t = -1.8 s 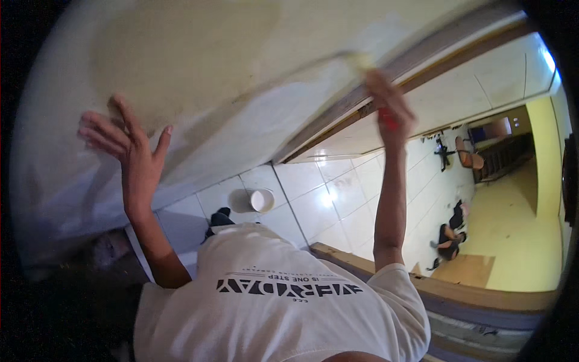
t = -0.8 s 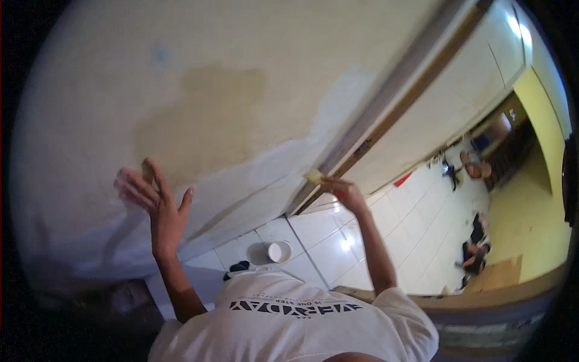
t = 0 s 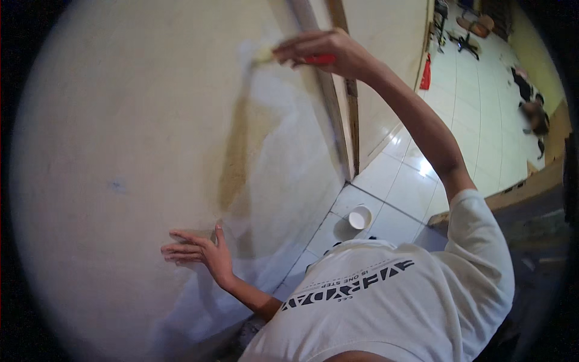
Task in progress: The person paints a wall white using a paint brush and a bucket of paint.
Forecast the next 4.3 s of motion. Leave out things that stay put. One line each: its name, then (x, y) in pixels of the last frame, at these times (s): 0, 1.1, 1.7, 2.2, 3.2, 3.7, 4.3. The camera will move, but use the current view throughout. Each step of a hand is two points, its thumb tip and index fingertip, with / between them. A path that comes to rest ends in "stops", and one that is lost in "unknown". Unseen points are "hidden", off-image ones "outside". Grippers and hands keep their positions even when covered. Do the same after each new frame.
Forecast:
paint brush with red-tipped handle: (289, 57) (296, 77) (291, 65) (338, 153) (368, 226) (360, 221) (366, 224)
left hand: (218, 224)/(171, 234) (211, 227)/(162, 233) (213, 228)/(165, 229) (217, 237)/(168, 233) (345, 273)/(344, 270) (345, 288)/(345, 286) (344, 289)/(344, 289)
right hand: (300, 61)/(285, 58) (299, 81)/(288, 81) (294, 70)/(282, 69) (342, 162)/(337, 158) (368, 227)/(369, 224) (360, 221)/(361, 219) (367, 226)/(368, 224)

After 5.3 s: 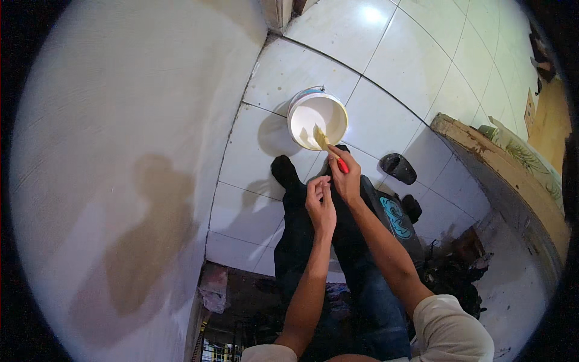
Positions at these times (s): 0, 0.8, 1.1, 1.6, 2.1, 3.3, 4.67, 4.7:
paint brush with red-tipped handle: (330, 150) (329, 148) (327, 149) (327, 149) (325, 150) (359, 165) hidden hidden
left hand: (325, 182)/(327, 178) (314, 174)/(319, 170) (318, 174)/(321, 169) (322, 173)/(324, 167) (322, 172)/(322, 166) (328, 229)/(326, 218) unknown
right hand: (331, 158)/(331, 148) (334, 153)/(332, 142) (329, 154)/(327, 145) (330, 155)/(328, 146) (327, 156)/(325, 146) (381, 165)/(364, 166) unknown

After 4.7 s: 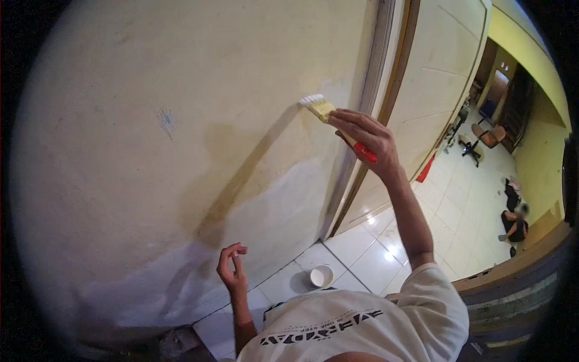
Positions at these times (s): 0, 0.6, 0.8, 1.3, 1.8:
paint brush with red-tipped handle: (337, 125) (322, 143) (320, 120) (320, 119) (335, 102)
left hand: (235, 251)/(239, 247) (269, 269)/(271, 263) (271, 270)/(273, 264) (287, 275)/(287, 268) (289, 281)/(289, 271)
right hand: (341, 135)/(333, 119) (330, 151)/(318, 143) (328, 130)/(317, 117) (329, 124)/(315, 117) (335, 106)/(330, 96)

